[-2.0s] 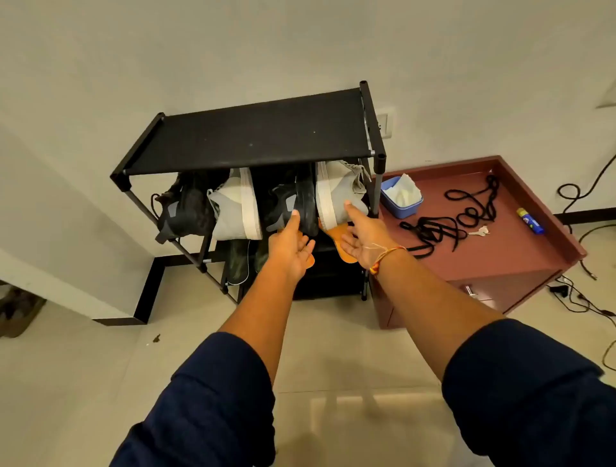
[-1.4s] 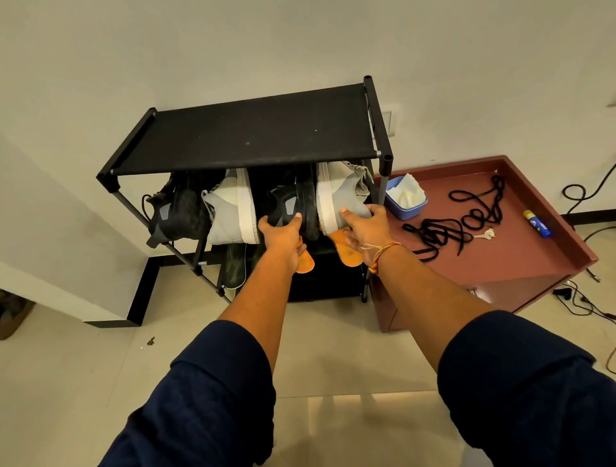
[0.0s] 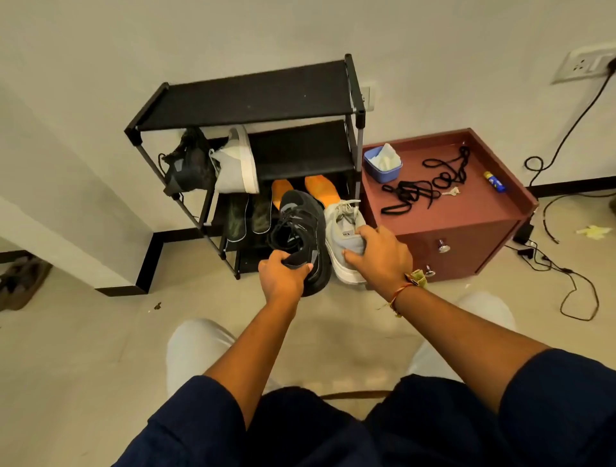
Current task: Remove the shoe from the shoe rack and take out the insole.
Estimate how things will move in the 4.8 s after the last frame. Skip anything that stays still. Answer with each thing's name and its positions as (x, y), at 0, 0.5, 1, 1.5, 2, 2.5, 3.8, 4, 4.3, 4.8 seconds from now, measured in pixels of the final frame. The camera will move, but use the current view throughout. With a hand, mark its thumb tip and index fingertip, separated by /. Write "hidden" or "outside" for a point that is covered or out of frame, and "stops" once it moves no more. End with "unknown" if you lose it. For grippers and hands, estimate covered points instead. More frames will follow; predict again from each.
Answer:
black sneaker: (303, 236) (311, 285) (319, 295) (311, 311) (314, 322) stops
white and grey sneaker: (345, 239) (346, 285) (349, 292) (344, 306) (339, 312) stops
black sneaker: (189, 164) (189, 164) (189, 164) (189, 164) (189, 164) (189, 164) (192, 183) (204, 220) (224, 283) (244, 312)
white and grey sneaker: (235, 164) (235, 164) (235, 164) (235, 164) (235, 164) (235, 164) (254, 177) (259, 212) (267, 276) (275, 311)
left hand: (309, 264)/(294, 260) (313, 294)/(302, 286) (319, 302)/(309, 300) (316, 330)/(309, 325) (305, 315)/(304, 315) (196, 204)/(199, 218) (203, 209)/(183, 202) (214, 253)/(195, 243) (231, 306)/(216, 298) (245, 330)/(242, 324)
right hand: (345, 251)/(356, 238) (343, 291)/(353, 281) (350, 299)/(358, 298) (349, 330)/(355, 325) (334, 309)/(341, 308) (259, 190)/(272, 201) (266, 188)/(266, 193) (274, 227)/(267, 234) (283, 286)/(275, 295) (285, 314)/(278, 324)

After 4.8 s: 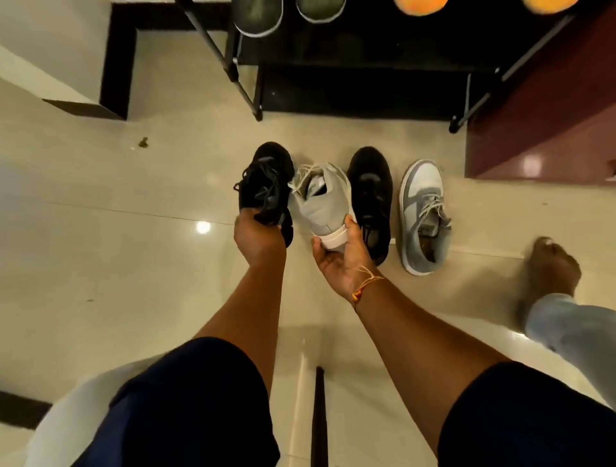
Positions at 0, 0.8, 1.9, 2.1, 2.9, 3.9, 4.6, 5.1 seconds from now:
black sneaker: (268, 191) (280, 188) hidden hidden (278, 207) stops
white and grey sneaker: (322, 202) (325, 200) (336, 215) stops
orange insole: (421, 6) hidden outside outside (423, 117) (351, 270) (360, 293) (360, 293)
stained orange insole: (549, 5) hidden outside outside (496, 128) (402, 274) (397, 288) (397, 288)
left hand: (267, 222)/(263, 213) (286, 226)/(284, 222) outside/(434, 13) outside/(416, 18) (411, 214)/(411, 210) (350, 339)/(347, 336) (360, 229)/(361, 237) (264, 20)/(253, 23)
right hand: (342, 214)/(325, 224) (333, 228)/(330, 240) outside/(533, 1) outside/(524, 10) (469, 227)/(481, 211) (392, 331)/(391, 330) (414, 226)/(416, 239) outside/(356, 21)

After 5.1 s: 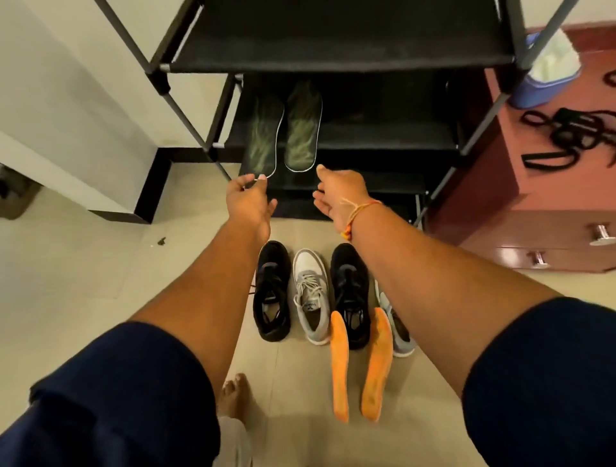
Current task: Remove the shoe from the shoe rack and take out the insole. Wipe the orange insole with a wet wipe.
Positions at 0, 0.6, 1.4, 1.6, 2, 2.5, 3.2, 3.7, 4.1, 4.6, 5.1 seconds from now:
dark green insole: (263, 138) (265, 138) (276, 230) (278, 302) (281, 351) stops
dark green insole: (303, 127) (300, 127) (326, 214) (324, 287) (323, 362) (331, 350) (335, 382) stops
left hand: (264, 177)/(257, 179) (266, 181)/(262, 179) (292, 300)/(298, 296) (298, 370)/(300, 366) (292, 413)/(291, 411) (306, 414)/(293, 399) (345, 345)/(331, 346) outside/(577, 191) outside (569, 168)/(541, 132) (561, 126)/(536, 93)
right hand: (317, 168)/(317, 180) (305, 163)/(307, 168) (333, 279)/(335, 272) (337, 351)/(340, 342) (330, 426)/(332, 422) (330, 407)/(338, 405) (370, 351)/(376, 353) outside outside (613, 88)/(609, 83) (556, 85)/(542, 70)

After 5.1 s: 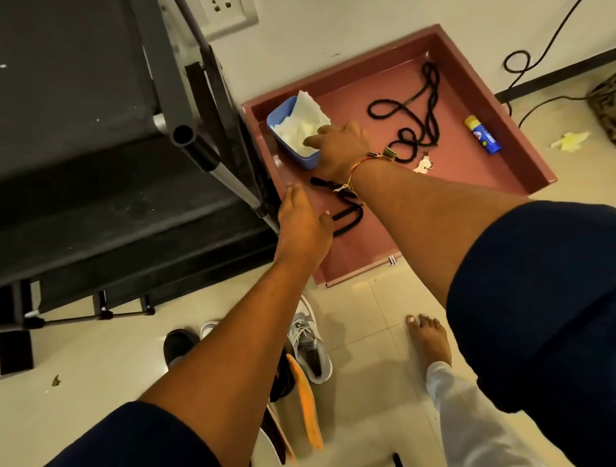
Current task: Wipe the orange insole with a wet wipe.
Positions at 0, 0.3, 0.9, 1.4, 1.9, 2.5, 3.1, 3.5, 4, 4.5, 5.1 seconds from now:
stained orange insole: (305, 402) (305, 402) (305, 402) (305, 402) (305, 402) (305, 402) (304, 400) (308, 431) (309, 429) (309, 430) (320, 417)
dark green insole: (230, 413) (230, 413) (230, 413) (230, 413) (230, 413) (230, 413) (230, 413) (230, 413) (236, 415) (255, 435) (255, 435)
dark green insole: (273, 438) (273, 438) (273, 438) (273, 438) (273, 438) (255, 410) (260, 406) (272, 444) (281, 461) stops
white wet wipe: (306, 130) (303, 125) (286, 301) outside outside (312, 415) (317, 427) (321, 435) (325, 445) (324, 445) (315, 456)
left hand: (324, 213)/(297, 182) (321, 213)/(297, 183) (267, 318)/(261, 297) outside outside (277, 439)/(260, 442) (267, 431)/(266, 429) (271, 462)/(267, 456) (240, 444)/(226, 444) (269, 449)/(261, 451) (314, 448)/(306, 437)
right hand: (316, 160)/(303, 142) (323, 139)/(310, 129) (301, 307)/(295, 290) outside outside/(320, 459) (305, 411)/(321, 406) (310, 405)/(317, 412) (317, 435)/(324, 443) (316, 434)/(321, 436) (317, 435)/(321, 439) (325, 422)/(334, 420)

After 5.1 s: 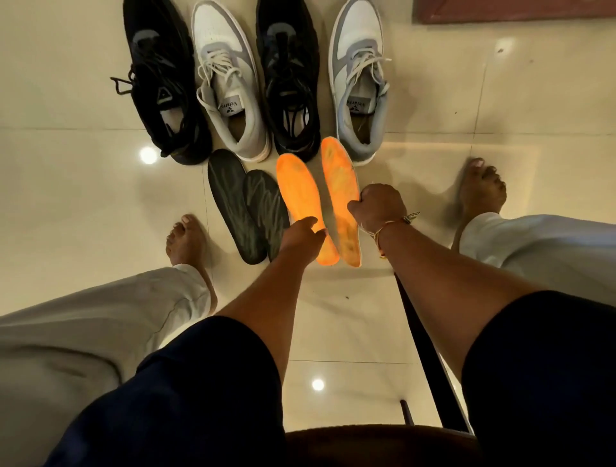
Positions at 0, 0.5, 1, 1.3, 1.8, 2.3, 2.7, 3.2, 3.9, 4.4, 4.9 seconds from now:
orange insole: (304, 204) (311, 261) stops
stained orange insole: (342, 200) (356, 79) hidden hidden hidden hidden hidden hidden hidden hidden hidden
white wet wipe: (358, 210) (424, 154) hidden hidden hidden hidden hidden hidden hidden hidden hidden
left hand: (324, 227)/(313, 216) (337, 160)/(327, 173) unknown
right hand: (351, 202)/(361, 207) (410, 109)/(451, 151) unknown

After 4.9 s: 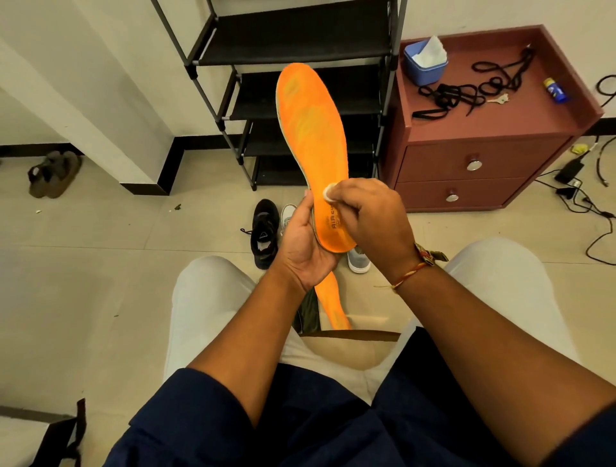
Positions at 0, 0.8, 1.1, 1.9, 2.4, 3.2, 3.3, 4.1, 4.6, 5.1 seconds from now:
stained orange insole: (315, 154) (290, 153) (289, 148) (298, 154) (314, 128) (306, 185) (296, 188) (316, 186) (308, 183) (303, 184)
white wet wipe: (329, 193) (303, 220) (312, 215) (305, 218) (317, 211) (341, 197) (332, 206) (335, 192) (315, 211) (300, 221)
left hand: (315, 196)/(351, 200) (293, 188)/(336, 194) (291, 188)/(331, 191) (295, 192)/(341, 195) (317, 194)/(330, 194) (303, 191)/(332, 194) (270, 190)/(324, 186) (289, 195)/(337, 197) (285, 194)/(335, 198) (278, 191)/(338, 205)
right hand: (338, 200)/(334, 193) (313, 226)/(307, 223) (317, 222)/(313, 217) (313, 228)/(303, 224) (324, 213)/(321, 208) (343, 200)/(338, 193) (334, 207)/(328, 201) (341, 197)/(338, 192) (323, 216)/(317, 214) (311, 226)/(301, 222)

